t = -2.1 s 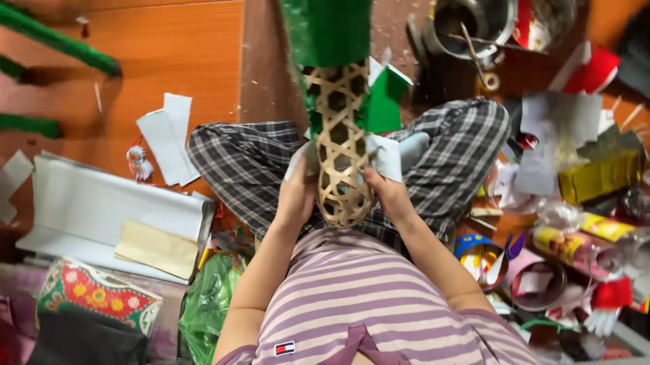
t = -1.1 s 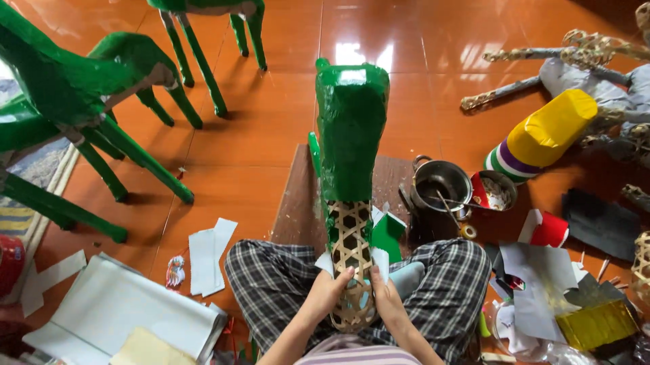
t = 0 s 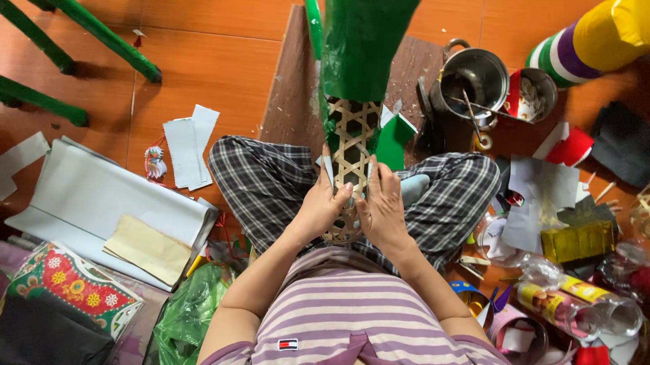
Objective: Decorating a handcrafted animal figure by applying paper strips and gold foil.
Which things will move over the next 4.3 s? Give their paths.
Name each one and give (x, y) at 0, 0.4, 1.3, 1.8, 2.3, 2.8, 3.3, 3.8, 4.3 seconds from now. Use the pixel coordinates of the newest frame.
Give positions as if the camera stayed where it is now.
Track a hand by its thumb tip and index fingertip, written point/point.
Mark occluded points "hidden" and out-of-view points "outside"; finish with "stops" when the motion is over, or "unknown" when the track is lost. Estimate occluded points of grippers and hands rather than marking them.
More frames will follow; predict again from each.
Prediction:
green paper horse with woven bamboo head: (355, 81) (338, 65) (319, 72) (316, 76) (315, 52) (334, 37) (361, 63) (374, 9) outside
green paper strip with white back: (327, 167) (330, 161) (320, 131) (333, 129) (317, 105) (326, 85) (330, 88) hidden hidden
left hand: (354, 183)/(324, 143) (353, 180)/(328, 142) (356, 180)/(338, 134) (347, 170)/(342, 142) (348, 146)/(358, 105) (336, 125)/(340, 101) (344, 134)/(346, 121) (300, 43)/(291, 14) (320, 69)/(309, 42)
right hand: (355, 200)/(371, 159) (367, 195)/(387, 155) (378, 170)/(390, 143) (391, 155)/(408, 129) (381, 146)/(394, 121) (388, 114)/(386, 104) (382, 124)/(383, 115) (403, 30)/(406, 40) (421, 40)/(436, 25)

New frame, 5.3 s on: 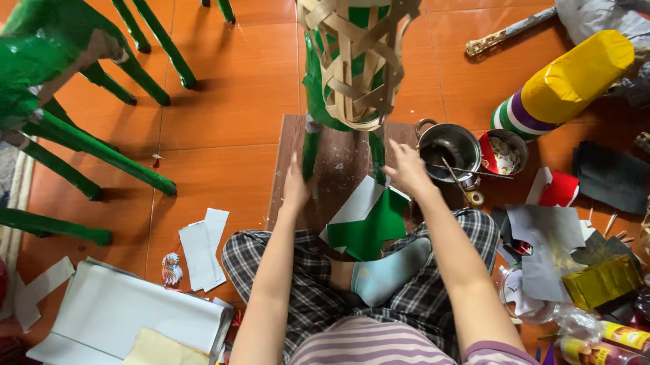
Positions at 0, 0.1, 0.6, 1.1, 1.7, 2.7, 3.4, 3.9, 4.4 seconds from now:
green paper horse with woven bamboo head: (350, 81) (381, 153) stops
green paper strip with white back: (355, 235) (355, 235) (369, 252) (381, 251) (385, 247) (360, 213) (371, 226) stops
thin glue stick: (455, 177) (456, 185) (446, 191) (460, 181) (456, 193) (457, 261) (391, 237) (392, 240) (384, 237)
left hand: (312, 180)/(296, 156) (318, 204)/(311, 199) (344, 256)/(343, 247) (357, 263)/(347, 248) (355, 257)/(355, 251) (341, 238)/(336, 231) (382, 252)/(369, 241) (359, 254)/(344, 243) (362, 254)/(350, 242)
right hand: (384, 170)/(392, 142) (417, 177)/(425, 162) (450, 217)/(453, 204) (471, 197)/(462, 192) (473, 219)/(468, 213) (456, 264)/(452, 254) (410, 262)/(405, 251) (405, 263)/(395, 248) (398, 264)/(391, 252)

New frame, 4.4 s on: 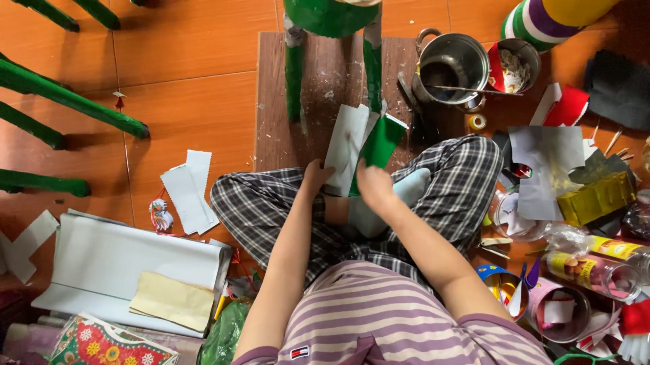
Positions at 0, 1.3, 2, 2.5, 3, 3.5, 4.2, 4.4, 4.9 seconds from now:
green paper horse with woven bamboo head: (333, 20) (333, 20) (333, 20) (333, 20) outside outside outside outside outside
green paper strip with white back: (344, 145) (327, 122) (350, 104) outside outside outside outside outside outside
thin glue stick: (353, 149) (405, 115) (453, 100) stops
left hand: (334, 172)/(323, 161) (313, 118)/(320, 112) (322, 93)/(319, 75) outside outside outside outside outside outside
right hand: (368, 175)/(361, 165) (423, 154)/(418, 134) (383, 135)/(379, 109) outside outside outside outside outside outside

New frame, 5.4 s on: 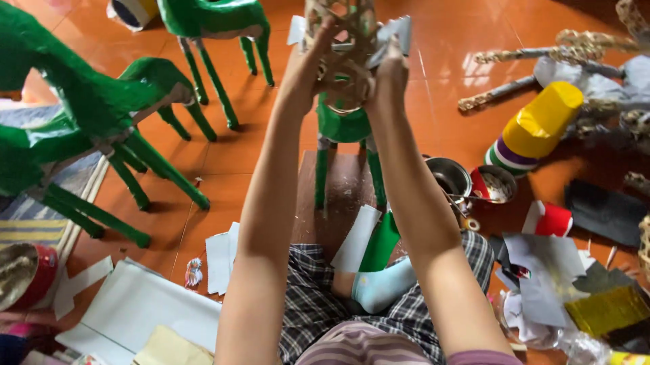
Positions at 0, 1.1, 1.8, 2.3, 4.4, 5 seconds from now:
green paper strip with white back: (391, 35) (371, 19) (307, 21) (320, 13) hidden hidden
left hand: (331, 23)/(340, 22) (327, 24)/(316, 7) (318, 32)/outside (298, 24)/outside (267, 125)/(267, 127) outside
right hand: (395, 37)/(378, 36) (355, 19)/(352, 27) (366, 17)/(365, 15) (365, 17)/outside (421, 225)/(418, 220) (419, 228)/(422, 231)

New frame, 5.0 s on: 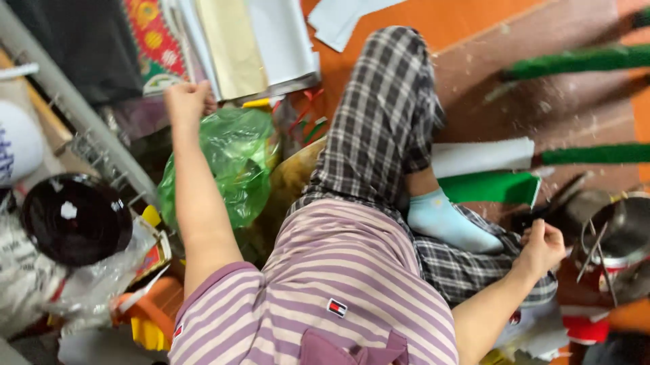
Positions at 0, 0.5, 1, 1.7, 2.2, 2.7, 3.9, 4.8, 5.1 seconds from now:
gold foil sheet with cream back: (232, 46) (235, 42) (245, 46) (471, 133) outside outside outside outside hidden
left hand: (208, 81)/(213, 95) (241, 71)/(208, 63) (227, 44)/(234, 34) (553, 184)/(559, 176) outside unknown
right hand: (541, 219)/(538, 225) (532, 221)/(528, 224) (524, 216)/(518, 218) (550, 181)/(599, 169) outside outside unknown

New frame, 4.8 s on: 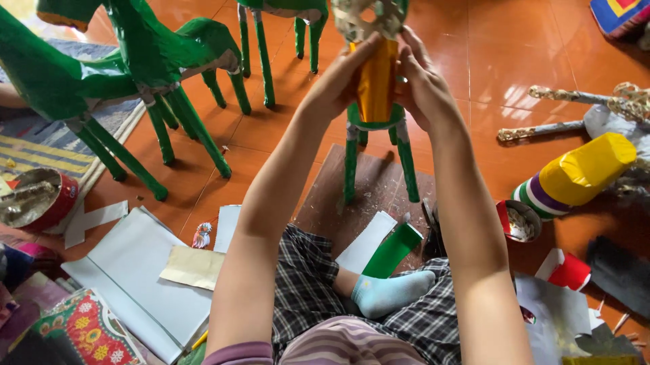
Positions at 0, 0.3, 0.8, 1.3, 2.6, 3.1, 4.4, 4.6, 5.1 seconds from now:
green paper horse with woven bamboo head: (376, 86) (340, 83) (343, 67) (319, 108) (320, 144) (322, 142) (322, 134) (322, 132) (313, 133)
gold foil sheet with cream back: (376, 79) (344, 51) (343, 67) (326, 132) (347, 182) (346, 181) (338, 173) (336, 174) (327, 171)
left hand: (380, 40)/(389, 49) (320, 11)/(344, 18) (319, 28)/(346, 39) (290, 112)/(310, 109) (327, 179)/(322, 161) (333, 178)/(323, 162) (314, 165)/(313, 151) (312, 169)/(310, 151) (299, 168)/(312, 155)
right hand: (404, 47)/(398, 27) (367, 91)/(364, 74) (364, 108)/(371, 63) (339, 167)/(365, 140) (347, 193)/(350, 196) (347, 215)/(355, 214) (342, 190)/(345, 183) (334, 186)/(343, 185) (331, 183)/(357, 140)

